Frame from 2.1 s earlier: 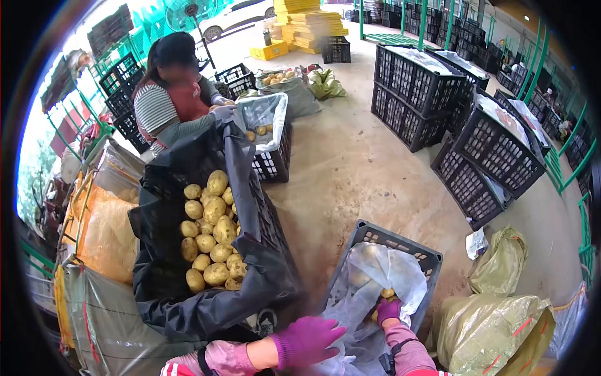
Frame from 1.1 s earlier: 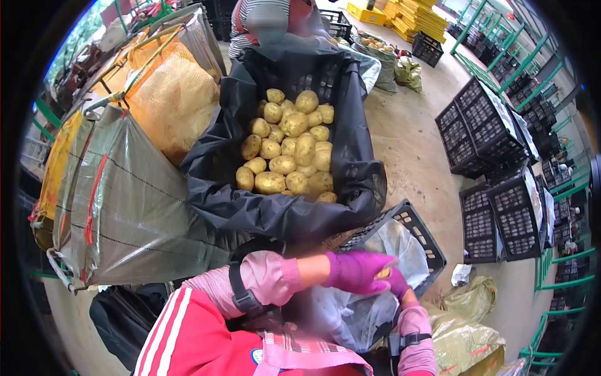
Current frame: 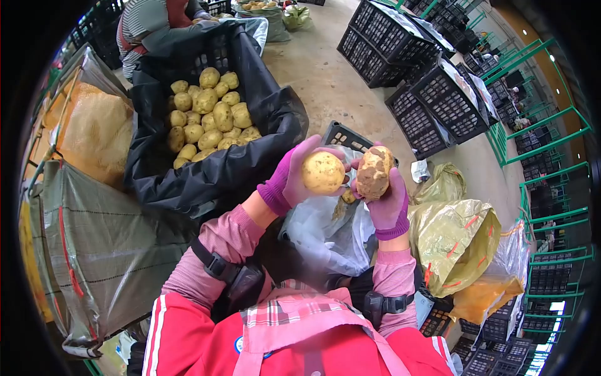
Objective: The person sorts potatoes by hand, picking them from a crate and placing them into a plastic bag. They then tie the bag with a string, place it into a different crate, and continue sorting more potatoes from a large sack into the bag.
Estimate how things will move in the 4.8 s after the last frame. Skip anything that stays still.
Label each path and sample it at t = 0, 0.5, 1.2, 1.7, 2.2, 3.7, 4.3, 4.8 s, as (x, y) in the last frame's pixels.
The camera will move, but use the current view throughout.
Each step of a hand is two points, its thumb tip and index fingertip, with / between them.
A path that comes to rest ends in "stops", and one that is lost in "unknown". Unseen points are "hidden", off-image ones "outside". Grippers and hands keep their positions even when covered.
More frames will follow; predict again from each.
smooth yellow potato: (323, 173) (235, 80) hidden hidden hidden hidden hidden hidden
large mud-patched potato: (374, 173) (396, 194) (376, 162) (374, 165) (375, 159) hidden hidden hidden
left hand: (339, 190)/(330, 140) (210, 69)/(234, 67) (383, 163)/(372, 141) (383, 183)/(376, 147) (375, 161)/(374, 141) (370, 162)/(370, 148) (372, 156)/(373, 145) (370, 171)/(370, 164)
right hand: (400, 166)/(375, 144) (421, 184)/(396, 164) (386, 151)/(379, 140) (388, 157)/(376, 153) (393, 162)/(376, 145) (341, 195)/(347, 189) (333, 203)/(340, 199) (333, 205)/(338, 199)

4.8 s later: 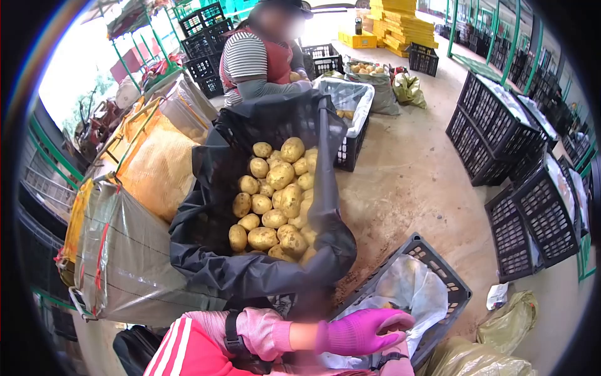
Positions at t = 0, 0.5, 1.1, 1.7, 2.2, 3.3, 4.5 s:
pale potato with a dirt patch: hidden (434, 313) (430, 328) (424, 332) (418, 330) (416, 336) hidden
brownish potato: hidden (415, 321) (386, 340) (390, 353) (395, 337) (381, 359) (424, 328)
left hand: (401, 338)/(411, 324) (400, 309)/(398, 283) (408, 319)/(418, 319) (417, 343)/(429, 307) (407, 351)/(426, 305) (407, 359)/(429, 316) (415, 324)/(428, 293)
right hand: (386, 318)/(394, 313) (416, 333)/(427, 300) (414, 338)/(444, 309) (421, 352)/(442, 312) (419, 340)/(434, 308) (444, 329)/(436, 315) (420, 347)/(438, 307)

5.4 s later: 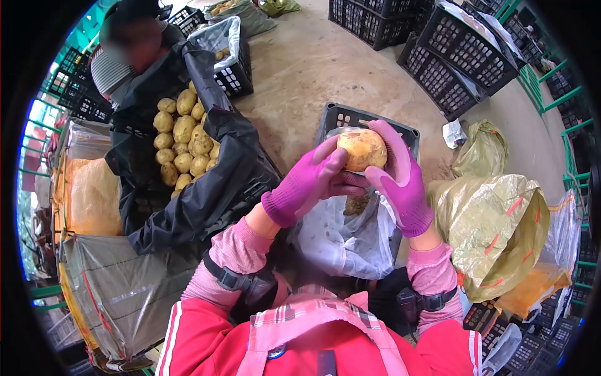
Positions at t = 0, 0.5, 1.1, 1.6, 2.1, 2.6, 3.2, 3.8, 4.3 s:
brownish potato: (362, 150) (369, 158) (272, 130) hidden hidden hidden hidden hidden hidden
speckled yellow potato: hidden hidden hidden hidden hidden hidden hidden (346, 168) (350, 151)
left hand: (344, 146)/(359, 138) (352, 156)/(366, 136) (262, 134)/(262, 110) (261, 141)/(282, 127) (295, 152)/(305, 141) (317, 157)/(326, 138) (314, 170)/(324, 153) (308, 155)/(316, 151) (332, 148)/(344, 154)
right hand: (370, 168)/(379, 125) (392, 147)/(383, 131) (387, 146)/(374, 137) (348, 171)/(343, 170) (353, 189)/(356, 186) (341, 180)/(351, 174) (342, 199)/(348, 195) (346, 179)/(346, 138) (359, 150)/(362, 130)

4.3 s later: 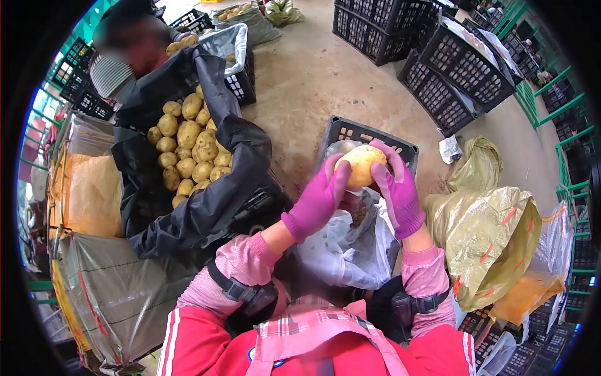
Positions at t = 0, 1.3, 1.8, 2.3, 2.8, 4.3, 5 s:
speckled yellow potato: (361, 165) (363, 161) (366, 167) (364, 174) (208, 121) hidden hidden
left hand: (345, 162)/(353, 168) (358, 177)/(346, 133) (343, 161)/(351, 144) (367, 198)/(350, 144) (191, 140)/(212, 108) (345, 176)/(345, 148) (353, 193)/(348, 158)
right hand: (372, 164)/(372, 146) (369, 179)/(382, 142) (358, 179)/(379, 143) (367, 171)/(368, 153) (390, 160)/(381, 154) (376, 178)/(380, 174) (371, 178)/(378, 173)

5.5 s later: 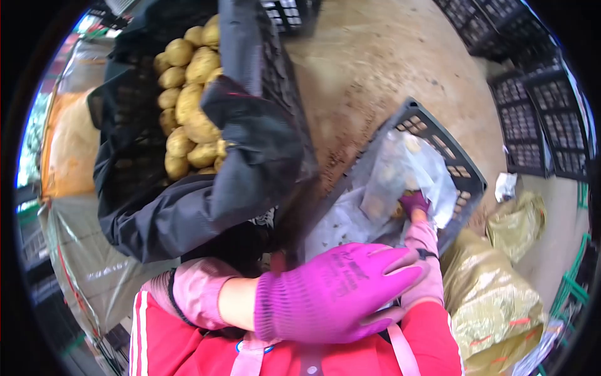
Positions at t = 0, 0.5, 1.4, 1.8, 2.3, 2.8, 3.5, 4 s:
large oblong potato: hidden (420, 200) (389, 333) outside (470, 339) (477, 348) hidden hidden
yellow-green woven sack: (490, 305) (490, 305) (490, 305) (490, 305) (490, 305) (495, 312) (498, 320) (492, 333)
left hand: (390, 317)/(421, 266) (360, 341)/(386, 299) (398, 299)/(408, 291) (399, 249)/(405, 235) (392, 278)/(397, 266) (461, 333)/(463, 321) (468, 337)/(467, 328) (479, 311)/(477, 296)
right hand: (406, 188)/(417, 184) (428, 211)/(417, 182) (357, 349)/(430, 375) outside/(475, 372) (460, 344)/(481, 337) (477, 350)/(482, 345) (450, 356)/(465, 347) (488, 360)/(497, 354)

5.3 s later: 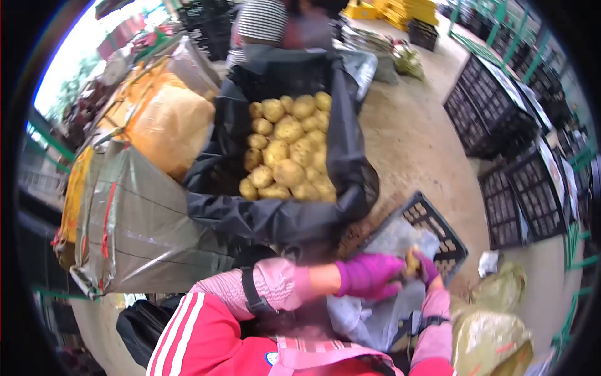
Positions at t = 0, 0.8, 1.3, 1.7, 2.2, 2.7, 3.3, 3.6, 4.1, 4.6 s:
pale oval potato: (412, 262) (439, 266) (439, 267) (438, 268) (377, 159) hidden hidden hidden hidden hidden
small muddy potato: hidden (399, 283) (406, 287) (403, 290) (370, 219) (412, 261) (440, 269) (427, 265) (422, 270) (420, 272)
left hand: (396, 288)/(399, 272) (422, 256)/(424, 271) (431, 249)/(437, 273) (429, 270)/(435, 249) (359, 184)/(398, 172) (402, 215)/(424, 223) (438, 262)/(441, 254) (437, 262)/(431, 254) (421, 270)/(414, 254) (411, 277)/(417, 267)
right hand: (415, 253)/(409, 253) (431, 276)/(450, 249) (456, 271)/(456, 251) (443, 277)/(455, 249) (450, 262)/(446, 248) (422, 277)/(431, 244) (439, 283)/(452, 252) (414, 280)/(444, 251) (405, 282)/(437, 253) (407, 288)/(434, 256)

